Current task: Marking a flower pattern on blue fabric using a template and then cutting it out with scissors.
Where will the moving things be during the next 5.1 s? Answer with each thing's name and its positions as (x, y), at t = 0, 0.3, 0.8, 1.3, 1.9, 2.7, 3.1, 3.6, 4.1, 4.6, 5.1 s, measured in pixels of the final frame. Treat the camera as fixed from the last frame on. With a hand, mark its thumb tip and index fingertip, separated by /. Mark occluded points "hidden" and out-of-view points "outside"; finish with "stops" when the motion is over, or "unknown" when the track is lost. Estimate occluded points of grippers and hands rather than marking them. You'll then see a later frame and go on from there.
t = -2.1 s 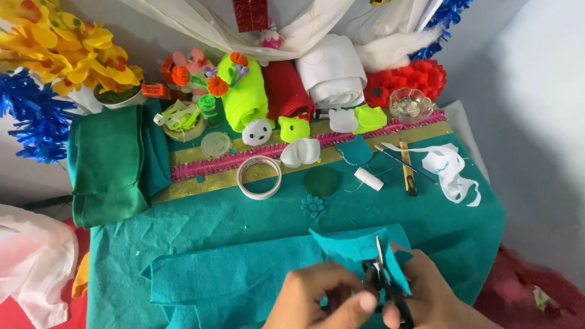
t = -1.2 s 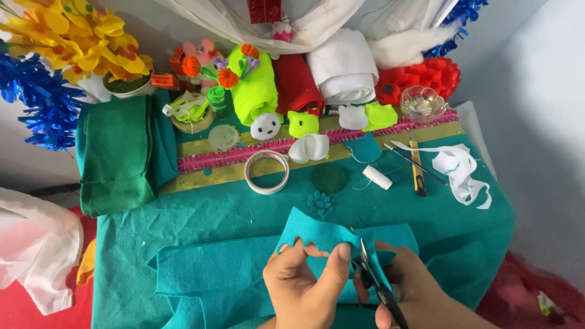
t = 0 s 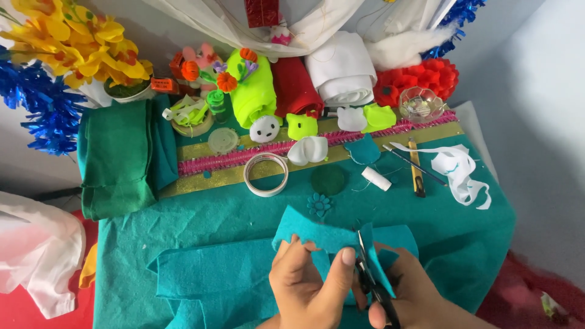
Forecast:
black-handled scissors: (372, 277) (380, 283) (384, 281) (385, 279) (385, 287) (391, 290) (393, 287) (400, 294) stops
teal felt scrap with flower cutout: (331, 237) (331, 237) (334, 234) (338, 231) (343, 227) (351, 229) (361, 227) (371, 235) (378, 233) (381, 236) (386, 237)
left hand: (349, 252)/(326, 259) (355, 259)/(324, 257) (353, 259)/(322, 256) (367, 255)/(311, 274) (354, 279)/(327, 246) (366, 269)/(321, 277) (365, 264)/(343, 264) (373, 275)/(356, 270) (365, 268)/(360, 261) (365, 274)/(359, 268) (369, 267)/(359, 267)
right hand: (373, 303)/(357, 287) (368, 311)/(355, 269) (388, 309)/(374, 283) (400, 306)/(364, 281) (366, 294)/(367, 287) (373, 299)/(365, 272) (381, 293)/(385, 289) (394, 296)/(369, 268) (381, 308)/(387, 291) (379, 305)/(372, 293) (384, 302)/(388, 299)

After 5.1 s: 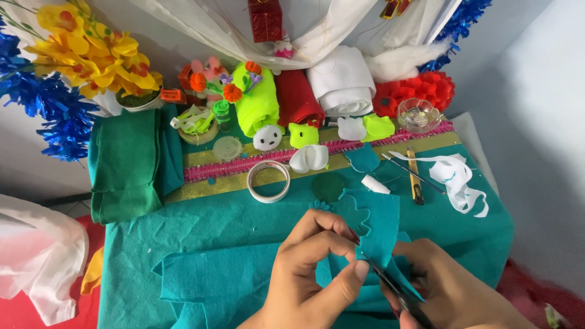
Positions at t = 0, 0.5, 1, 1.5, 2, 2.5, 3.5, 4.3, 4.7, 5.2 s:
black-handled scissors: (395, 290) (393, 292) (391, 288) (392, 288) (393, 291) (397, 286) (396, 293) (375, 272) (471, 267) (390, 274)
teal felt scrap with flower cutout: (380, 236) (386, 240) (389, 238) (386, 240) (394, 245) (398, 240) (396, 245) (361, 216) (346, 218) (340, 218)
left hand: (364, 264)/(355, 264) (359, 272)/(354, 269) (368, 265)/(360, 266) (359, 265)/(354, 271) (359, 268)/(360, 280) (364, 265)/(358, 259) (357, 268)/(353, 266) (328, 238)/(329, 236) (329, 239)/(323, 234) (341, 243)/(338, 239)
right hand: (380, 301)/(384, 299) (377, 308)/(386, 297) (375, 297)/(388, 298) (382, 303)/(355, 252) (381, 301)/(354, 246) (379, 293)/(354, 233) (408, 294)/(367, 245) (371, 304)/(382, 291) (459, 286)/(445, 276) (381, 304)/(400, 291)

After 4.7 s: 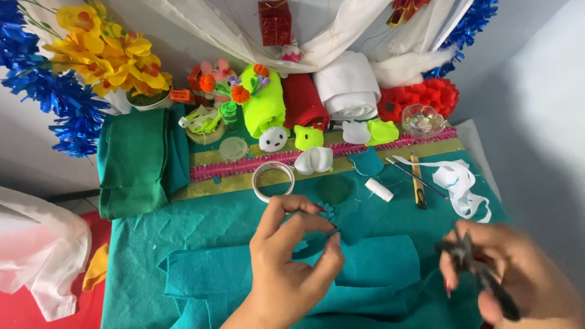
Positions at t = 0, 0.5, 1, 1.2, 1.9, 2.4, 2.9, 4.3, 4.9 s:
black-handled scissors: (473, 267) (394, 273) (388, 260) (388, 260) (382, 269) (386, 272) (386, 273) (393, 256) (389, 266)
teal felt scrap with flower cutout: (352, 217) (346, 216) (356, 208) (384, 234) (402, 252) (401, 249) (394, 240) (358, 267) (358, 267)
tiny teal felt circle: hidden hidden hidden hidden hidden hidden hidden (345, 231) (348, 243)
left hand: (336, 235)/(330, 230) (347, 239)/(345, 235) (345, 232)/(340, 230) (350, 236)/(345, 239) (354, 254)/(352, 254) (351, 254)/(351, 254) (352, 253)/(350, 257) (350, 239)/(343, 227) (351, 248)/(351, 243)
right hand: (462, 285)/(448, 276) (385, 301)/(404, 289) (393, 287)/(393, 279) (396, 291)/(371, 258) (389, 308)/(367, 258) (373, 295)/(365, 276) (377, 297)/(372, 280) (392, 283)/(372, 260) (381, 296)/(386, 276)

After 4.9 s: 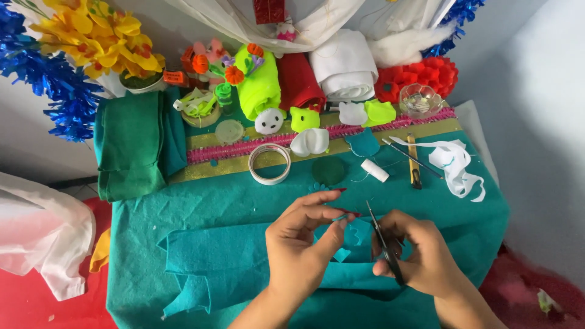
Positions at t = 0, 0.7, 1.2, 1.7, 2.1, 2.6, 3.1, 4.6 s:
black-handled scissors: (382, 240) (371, 240) (373, 238) (368, 236) (368, 236) (379, 229) (392, 213) (399, 209)
tiny teal felt circle: (341, 218) (339, 218) (338, 219) (338, 226) (340, 225) (341, 220) (340, 224) (322, 200)
left hand: (344, 222)/(343, 217) (342, 222)/(335, 210) (336, 220)/(341, 208) (338, 231)/(324, 201) (342, 232)/(325, 201) (341, 229)/(332, 214) (333, 229)/(332, 205) (316, 206)/(314, 200)
right hand: (373, 268)/(379, 250) (358, 270)/(378, 248) (360, 270)/(379, 244) (354, 272)/(378, 240) (355, 271)/(379, 240) (366, 251)/(389, 238) (366, 230)/(382, 215) (330, 199)/(325, 202)

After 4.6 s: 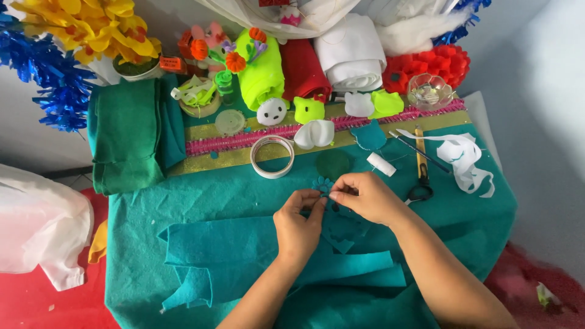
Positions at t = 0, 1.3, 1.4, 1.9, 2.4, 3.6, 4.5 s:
white tape roll: (272, 156) (272, 156) (272, 156) (272, 156) (272, 156) (272, 156) (316, 237)
left hand: (320, 201)/(319, 195) (342, 223)/(325, 207) (342, 223)/(325, 207) (342, 223)/(327, 206) (342, 224)/(328, 208) (299, 188)/(294, 184) (326, 262)/(303, 244)
right hand: (335, 194)/(330, 197) (324, 185)/(326, 187) (324, 184)/(326, 186) (324, 188)/(320, 185) (328, 187)/(322, 182) (351, 166)/(343, 168) (331, 226)/(323, 220)

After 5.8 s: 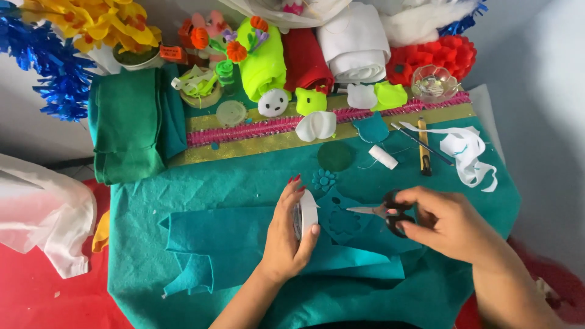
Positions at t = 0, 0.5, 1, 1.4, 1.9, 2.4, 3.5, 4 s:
black-handled scissors: (384, 211) (339, 200) (336, 202) (336, 200) (339, 199) (345, 194) (359, 213) (411, 190)
white tape roll: (305, 216) (302, 213) (301, 213) (302, 212) (302, 213) (302, 212) (262, 182) (262, 182)
left hand: (317, 227)/(305, 192) (316, 225)/(298, 193) (316, 224)/(296, 190) (316, 224)/(296, 188) (316, 226)/(297, 190) (317, 230)/(297, 191) (315, 205)/(316, 208) (316, 204)/(311, 200)
right hand: (402, 227)/(396, 203) (348, 221)/(350, 187) (344, 222)/(346, 189) (346, 219)/(348, 189) (348, 217)/(351, 191) (353, 208)/(359, 186) (379, 216)/(368, 196) (424, 210)/(429, 171)

